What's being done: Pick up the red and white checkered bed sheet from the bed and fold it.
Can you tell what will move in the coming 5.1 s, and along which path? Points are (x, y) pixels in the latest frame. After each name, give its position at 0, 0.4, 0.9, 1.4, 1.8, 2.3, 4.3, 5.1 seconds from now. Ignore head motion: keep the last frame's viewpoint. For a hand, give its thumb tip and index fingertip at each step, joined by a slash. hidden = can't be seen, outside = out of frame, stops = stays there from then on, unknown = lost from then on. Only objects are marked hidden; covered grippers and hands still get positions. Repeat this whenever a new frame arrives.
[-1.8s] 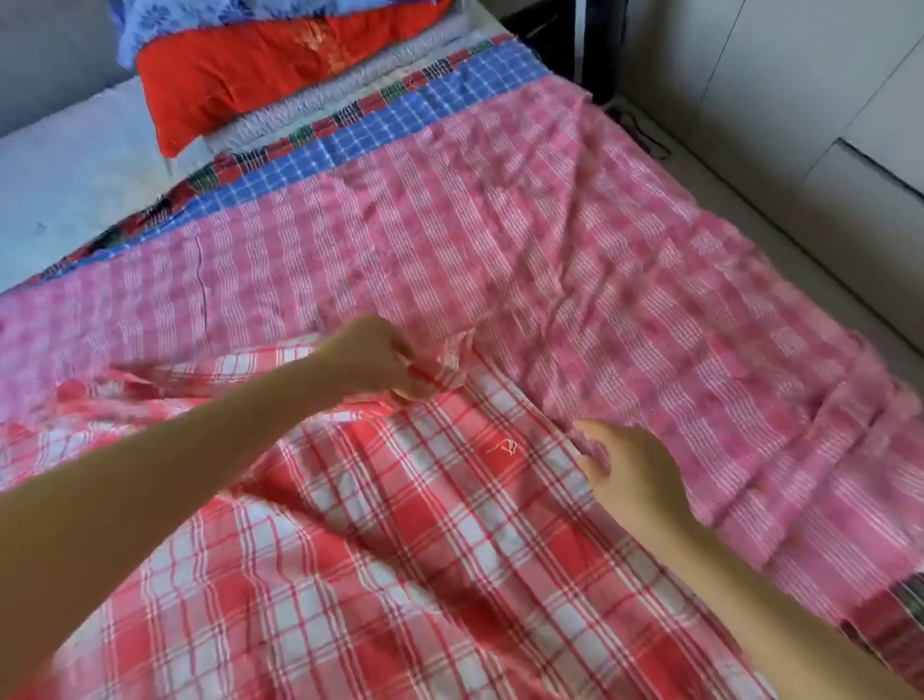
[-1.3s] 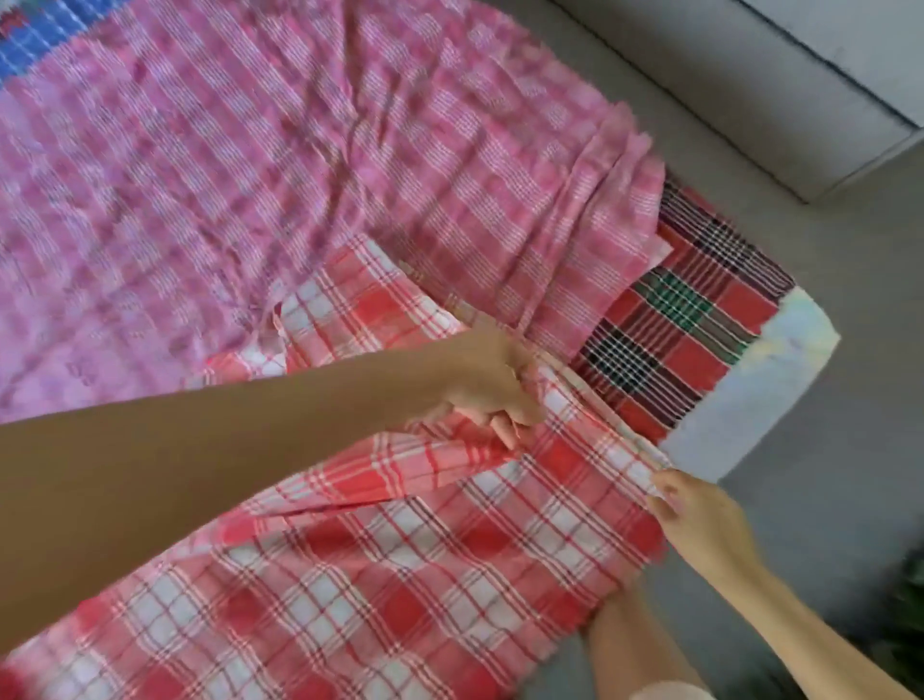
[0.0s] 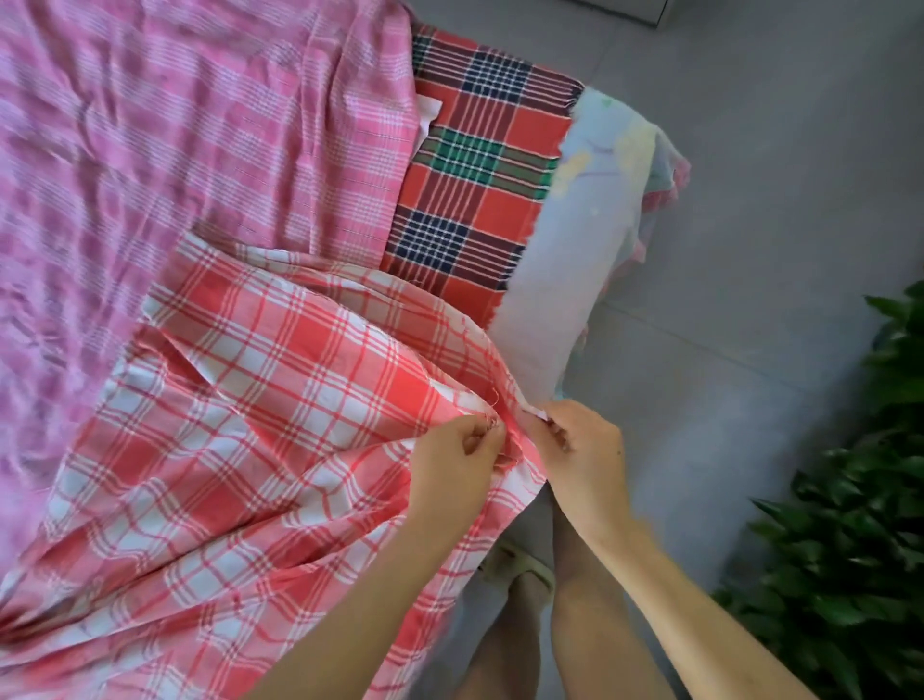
red and white checkered bed sheet: (274, 483) (193, 549) (119, 627) outside outside hidden hidden hidden
left hand: (501, 421)/(514, 450) (411, 464)/(431, 482) (288, 526)/(286, 557) outside unknown
right hand: (523, 411)/(524, 426) (428, 501)/(405, 482) (351, 407)/(323, 395) (234, 387)/(223, 401) outside unknown

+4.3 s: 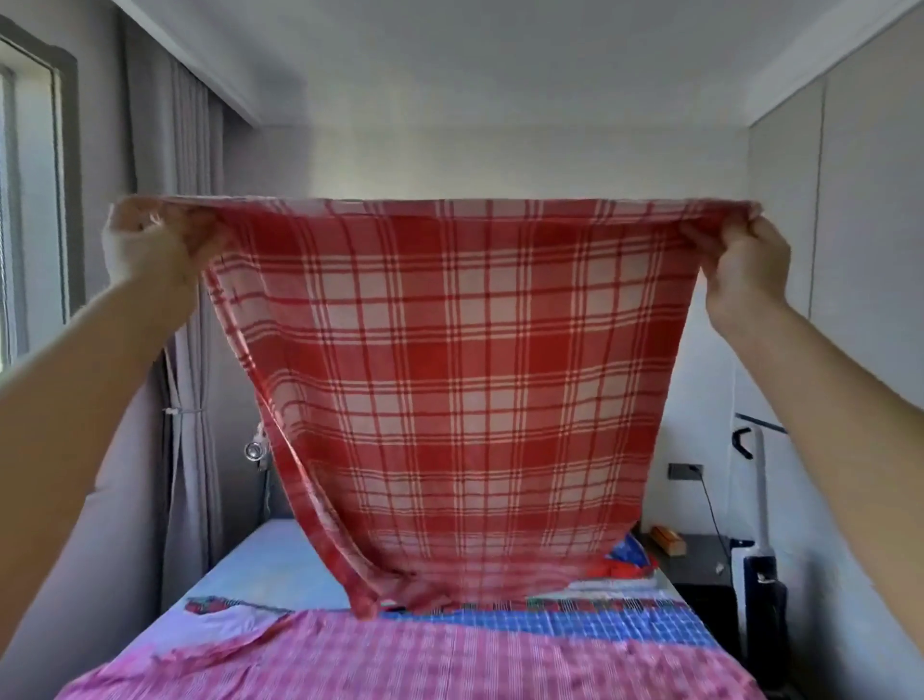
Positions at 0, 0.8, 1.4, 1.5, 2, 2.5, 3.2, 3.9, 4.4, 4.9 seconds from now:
red and white checkered bed sheet: (469, 397) outside hidden hidden hidden outside outside outside outside outside
left hand: (180, 222)/(165, 211) outside unknown
right hand: (729, 217)/(715, 211) outside unknown

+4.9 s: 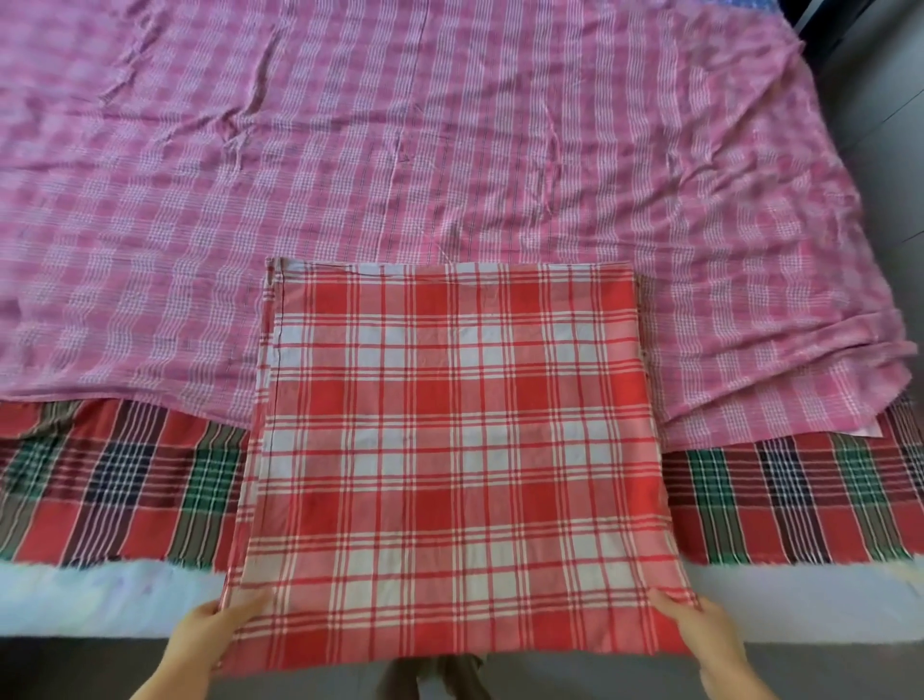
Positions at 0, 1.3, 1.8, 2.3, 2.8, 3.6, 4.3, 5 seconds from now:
red and white checkered bed sheet: (459, 462) (452, 347) (439, 354) (407, 325) (392, 340) (394, 348) (306, 344) (302, 340)
left hand: (280, 603)/(261, 626) (409, 315)/(413, 294) (430, 315)/(423, 289) (373, 289)/(382, 285) (419, 292)/(395, 286) (270, 363)/(261, 389) (253, 389)/(263, 398) (233, 402)/(251, 443)
right hand: (644, 603)/(651, 603) (460, 315)/(461, 291) (631, 359)/(644, 362) (472, 334)/(474, 264) (435, 337)/(448, 303) (473, 327)/(489, 311) (324, 336)/(347, 298) (313, 363)/(356, 376)

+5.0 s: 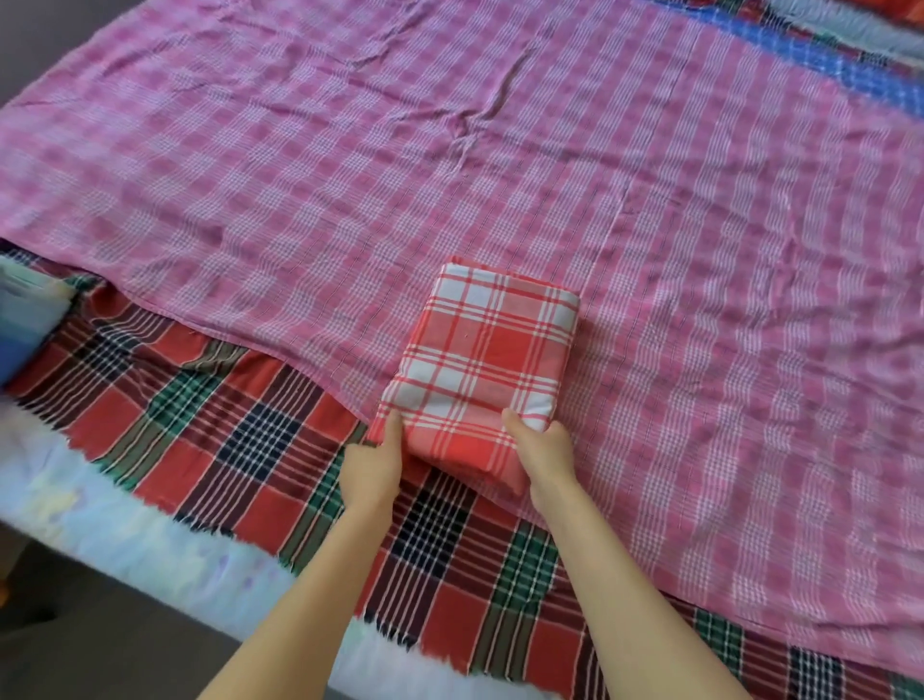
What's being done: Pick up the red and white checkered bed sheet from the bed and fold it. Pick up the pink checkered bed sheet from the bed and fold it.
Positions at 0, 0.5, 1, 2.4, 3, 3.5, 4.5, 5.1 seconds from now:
red and white checkered bed sheet: (481, 368) (430, 514) outside outside outside outside hidden hidden
pink checkered bed sheet: (563, 231) (563, 231) (563, 231) (563, 231) (198, 79) outside outside outside
left hand: (398, 411)/(391, 457) (362, 491)/(342, 488) outside outside outside outside outside unknown
right hand: (496, 402)/(520, 426) (537, 452)/(533, 461) (227, 351)/(244, 331) (63, 221)/(112, 167) (112, 249)/(147, 186) (76, 138)/(123, 143) unknown

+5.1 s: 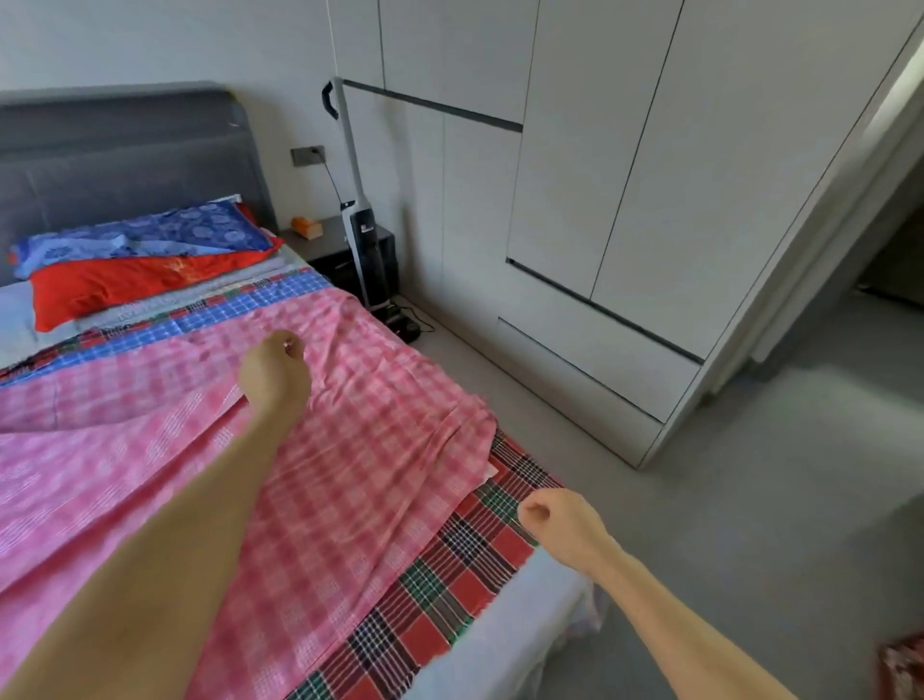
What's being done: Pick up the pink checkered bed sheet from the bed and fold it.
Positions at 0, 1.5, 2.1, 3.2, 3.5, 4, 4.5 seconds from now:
pink checkered bed sheet: (289, 476) (356, 434) (358, 414) (338, 433) (311, 434) (326, 446) (329, 463)
left hand: (286, 344)/(296, 349) (471, 406)/(474, 407) (439, 389)/(443, 388) (408, 209)/(419, 227) (464, 138)/(466, 161) (464, 202)/(459, 215) (460, 229)/(458, 236)
right hand: (524, 513)/(525, 532) (497, 427)/(495, 429) (519, 347)/(522, 345) (502, 246)/(522, 258) (497, 165)/(505, 174) (484, 197)/(479, 202) (482, 232)/(488, 227)

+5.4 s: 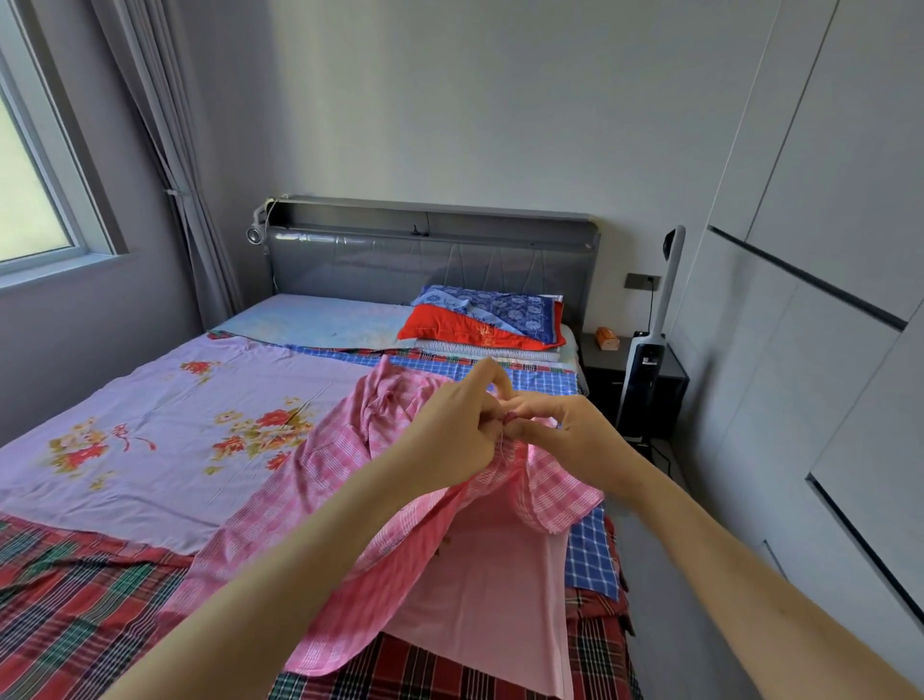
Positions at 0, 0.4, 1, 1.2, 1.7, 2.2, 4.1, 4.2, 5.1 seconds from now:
pink checkered bed sheet: (354, 469) (306, 495) (303, 467) (299, 455) (323, 449) (345, 525) outside outside (108, 148)
left hand: (487, 417)/(504, 399) (410, 442)/(421, 454) (402, 430)/(402, 413) (407, 382)/(402, 381) (419, 452)/(408, 456) (469, 473)/(459, 446) outside unknown
right hand: (499, 431)/(488, 428) (473, 359)/(469, 364) (494, 232)/(481, 250) (475, 241)/(466, 257) (586, 309)/(572, 326) (429, 492)/(448, 456) outside/(164, 682) (123, 480)/(137, 470) outside

